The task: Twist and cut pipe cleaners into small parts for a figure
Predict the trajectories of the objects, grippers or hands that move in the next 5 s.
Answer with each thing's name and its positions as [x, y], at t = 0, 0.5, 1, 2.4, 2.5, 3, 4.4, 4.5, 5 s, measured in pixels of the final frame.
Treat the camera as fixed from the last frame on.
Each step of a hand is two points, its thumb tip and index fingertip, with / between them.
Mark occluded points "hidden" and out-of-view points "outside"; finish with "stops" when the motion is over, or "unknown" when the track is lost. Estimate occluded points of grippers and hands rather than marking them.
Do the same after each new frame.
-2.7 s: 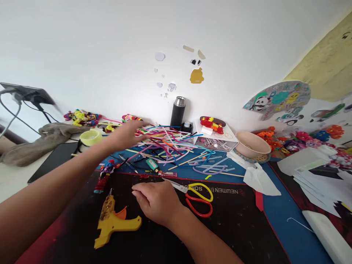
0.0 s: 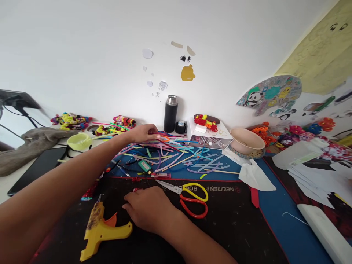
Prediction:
bunch of colorful pipe cleaners: [158, 144] [157, 145] [156, 136] [157, 144] [157, 144] [153, 144] [153, 141] [154, 141] [156, 135]
left hand: [161, 138]/[158, 135] [159, 137]/[161, 128] [157, 129]/[161, 125] [150, 149]/[157, 144] [149, 148]/[156, 141] [135, 139]/[142, 133] [144, 144]/[150, 132] [139, 148]/[147, 135] [139, 125]/[144, 123]

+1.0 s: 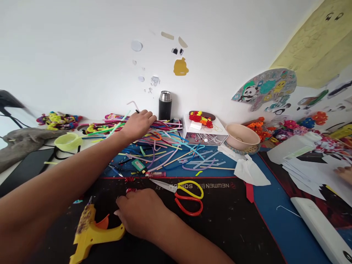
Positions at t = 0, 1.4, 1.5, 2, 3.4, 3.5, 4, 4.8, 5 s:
bunch of colorful pipe cleaners: [150, 134] [151, 143] [151, 143] [146, 143] [147, 139] [149, 140] [150, 133] [152, 137] [151, 137]
left hand: [151, 127]/[155, 122] [144, 148]/[151, 142] [143, 147]/[150, 140] [128, 138]/[135, 131] [137, 143]/[144, 130] [132, 147]/[140, 134] [132, 123]/[137, 121] [135, 140]/[139, 133] [135, 136]/[139, 132]

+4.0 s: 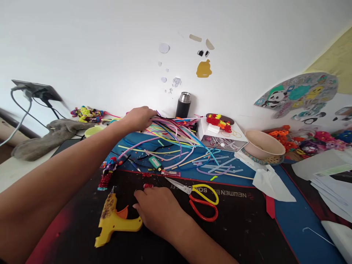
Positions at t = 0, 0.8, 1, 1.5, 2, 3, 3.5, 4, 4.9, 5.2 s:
bunch of colorful pipe cleaners: [167, 132] [167, 136] [167, 136] [157, 137] stops
left hand: [151, 121]/[155, 120] [151, 138]/[156, 131] [152, 134]/[155, 130] [147, 149]/[147, 150] [146, 173]/[147, 173] [149, 173]/[148, 173] [148, 171]/[151, 167] [150, 172]/[150, 171] [149, 173]/[148, 173] [148, 172]/[149, 170]
right hand: [133, 207]/[137, 200] [133, 206]/[137, 200] [132, 208]/[138, 201] [141, 186]/[141, 187] [153, 173]/[153, 177] [151, 173]/[152, 171] [153, 168]/[156, 173] [151, 171]/[153, 176] [148, 172]/[153, 178] [148, 172]/[153, 177]

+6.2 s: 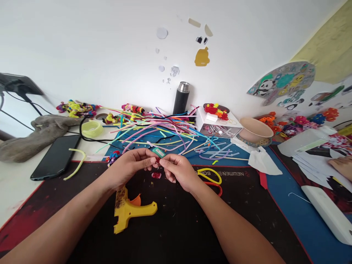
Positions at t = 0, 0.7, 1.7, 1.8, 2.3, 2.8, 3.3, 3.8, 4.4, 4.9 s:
small red and black pipe cleaner coil: [156, 175] [156, 175] [156, 175] [156, 175] [156, 175] [154, 176] [156, 168] [156, 162] stops
left hand: [159, 158]/[158, 161] [162, 162]/[158, 165] [154, 161]/[155, 162] [154, 163]/[155, 164] [154, 165]/[155, 166] [155, 159]/[154, 160] [160, 163]/[156, 167] [159, 160]/[155, 159] [160, 163]/[157, 159] [162, 166]/[156, 164]
right hand: [159, 160]/[161, 166] [157, 162]/[162, 168] [160, 158]/[160, 164] [163, 155]/[163, 162] [160, 163]/[158, 166] [154, 176]/[156, 172] [152, 170]/[156, 169] [157, 163]/[155, 159] [156, 165]/[154, 159] [155, 166]/[154, 165]

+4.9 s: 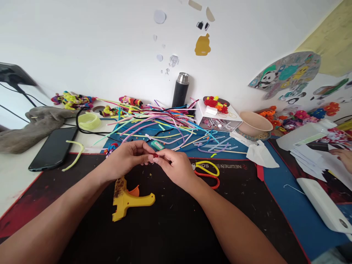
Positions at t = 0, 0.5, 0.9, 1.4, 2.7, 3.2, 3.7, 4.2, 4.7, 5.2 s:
small red and black pipe cleaner coil: [155, 156] [152, 165] stops
small red pipe cleaner piece: [153, 155] [151, 156] [154, 157] [146, 142] [151, 147] [149, 146] [153, 153] [149, 146] [152, 148] [154, 153]
left hand: [160, 158]/[154, 157] [150, 151]/[150, 154] [151, 157]/[153, 160] [148, 142]/[144, 142] [152, 148]/[154, 142] [148, 144]/[147, 141] [157, 152]/[156, 151] [149, 145]/[150, 139] [150, 146]/[149, 141] [154, 151]/[152, 146]
right hand: [153, 158]/[152, 158] [150, 166]/[153, 165] [153, 167]/[154, 166] [153, 167]/[151, 163] [158, 150]/[158, 156] stops

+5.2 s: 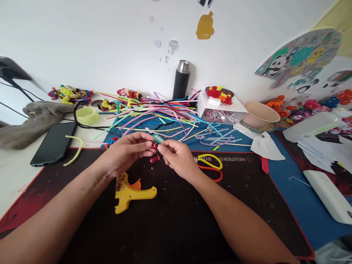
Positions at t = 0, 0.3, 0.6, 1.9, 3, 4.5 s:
left hand: [154, 144]/[152, 139] [153, 141]/[151, 138] [157, 142]/[154, 147] [157, 149]/[154, 151] [161, 146]/[156, 145] [160, 148]/[155, 151]

